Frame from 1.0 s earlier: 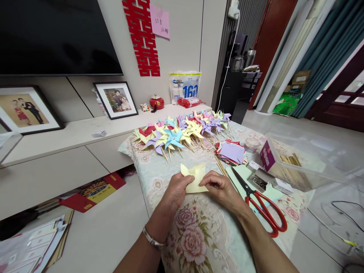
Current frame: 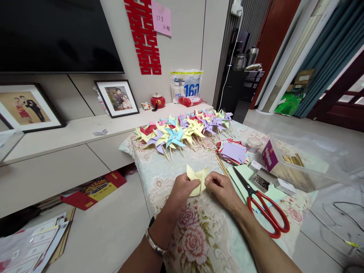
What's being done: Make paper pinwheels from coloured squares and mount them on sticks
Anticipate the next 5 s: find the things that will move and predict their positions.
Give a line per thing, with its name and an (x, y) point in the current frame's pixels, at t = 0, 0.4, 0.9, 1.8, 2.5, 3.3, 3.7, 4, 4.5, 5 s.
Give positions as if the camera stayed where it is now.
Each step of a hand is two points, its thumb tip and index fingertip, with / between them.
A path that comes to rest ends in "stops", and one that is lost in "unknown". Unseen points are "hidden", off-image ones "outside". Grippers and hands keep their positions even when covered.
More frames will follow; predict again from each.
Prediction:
yellow paper pinwheel: (197, 180) (198, 181) (199, 181) (199, 181) (203, 189) (205, 191) (206, 192) (208, 183) (207, 180) (204, 182)
right hand: (207, 183)/(209, 187) (207, 183)/(209, 188) (208, 184)/(210, 189) (208, 183)/(210, 188) (204, 190)/(201, 167) (208, 193)/(200, 167) (209, 193)/(201, 168) (210, 186)/(208, 162) (209, 182)/(209, 160) (206, 182)/(206, 164)

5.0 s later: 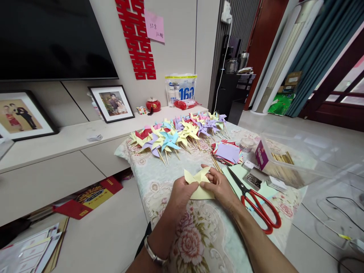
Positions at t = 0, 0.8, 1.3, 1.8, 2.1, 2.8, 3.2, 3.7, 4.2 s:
yellow paper pinwheel: (199, 184) (195, 181) (189, 179) (189, 180) (190, 182) stops
right hand: (200, 183)/(200, 165) (202, 179)/(204, 165) (202, 184)/(196, 185) (198, 187)/(197, 189) (199, 185)/(199, 189) (201, 185)/(200, 190) (202, 185)/(200, 190) (201, 186)/(202, 192) (201, 184)/(201, 187)

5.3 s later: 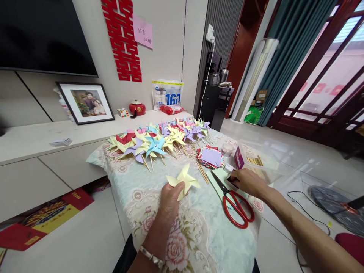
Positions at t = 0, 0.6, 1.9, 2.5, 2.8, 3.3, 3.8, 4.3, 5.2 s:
small metal pin: hidden hidden (201, 202) (199, 199) (197, 199) (198, 190) (199, 181) (192, 183) hidden
right hand: (238, 181)/(236, 186) (238, 181)/(236, 186) (208, 198)/(205, 204) (202, 198)/(199, 200) (201, 197)/(199, 200) (199, 189)/(199, 193) (198, 180)/(200, 181) (196, 181)/(195, 187) (191, 184)/(191, 189)

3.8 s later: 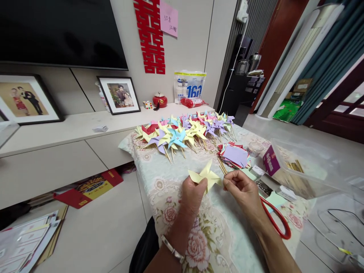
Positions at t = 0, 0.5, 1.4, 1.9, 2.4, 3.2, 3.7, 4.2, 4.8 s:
yellow paper pinwheel: (205, 177) (206, 179) (207, 181) (207, 181) (207, 182) (211, 182) (211, 182) stops
small metal pin: (224, 180) (216, 182) hidden hidden hidden hidden hidden hidden hidden
left hand: (207, 180)/(207, 180) (209, 181)/(208, 183) (211, 185)/(208, 184) (212, 185)/(210, 185) (211, 186)/(210, 186) (213, 186)/(211, 186) (213, 186)/(211, 185) (213, 187)/(210, 187) (218, 185)/(215, 181)
right hand: (223, 179)/(225, 181) (221, 181)/(218, 186) (214, 183)/(214, 187) (215, 184)/(215, 187) (215, 184)/(215, 189) (215, 183)/(220, 166) (214, 183)/(218, 169) stops

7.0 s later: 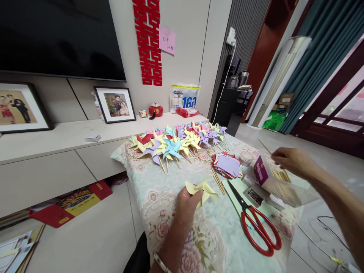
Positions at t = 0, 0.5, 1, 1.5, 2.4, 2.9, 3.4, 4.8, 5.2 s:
yellow paper pinwheel: (201, 190) (192, 184) (200, 191) (208, 192) (202, 222) (206, 217) (212, 202) (209, 203) (208, 202)
wooden stick: hidden hidden hidden (197, 185) (199, 194) (197, 191) (205, 191) stops
left hand: (204, 190)/(200, 187) (197, 185)/(193, 183) (204, 192)/(201, 190) (199, 187)/(202, 191) (198, 185)/(197, 183) (199, 187)/(196, 187) (206, 193)/(204, 192) (207, 194)/(205, 194) (208, 195)/(205, 194)

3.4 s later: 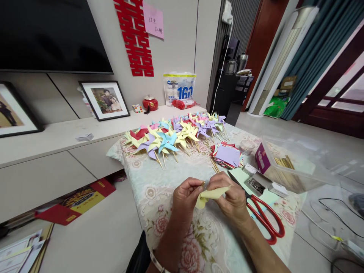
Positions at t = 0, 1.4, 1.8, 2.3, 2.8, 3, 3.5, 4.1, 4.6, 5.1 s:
right hand: (211, 188)/(207, 192) (213, 188)/(207, 192) (211, 188)/(207, 193) (211, 189)/(206, 192) (211, 189)/(206, 193) (211, 189)/(207, 194) (210, 188)/(206, 193) (209, 187)/(206, 193) (208, 187)/(206, 192) (208, 187)/(204, 185)

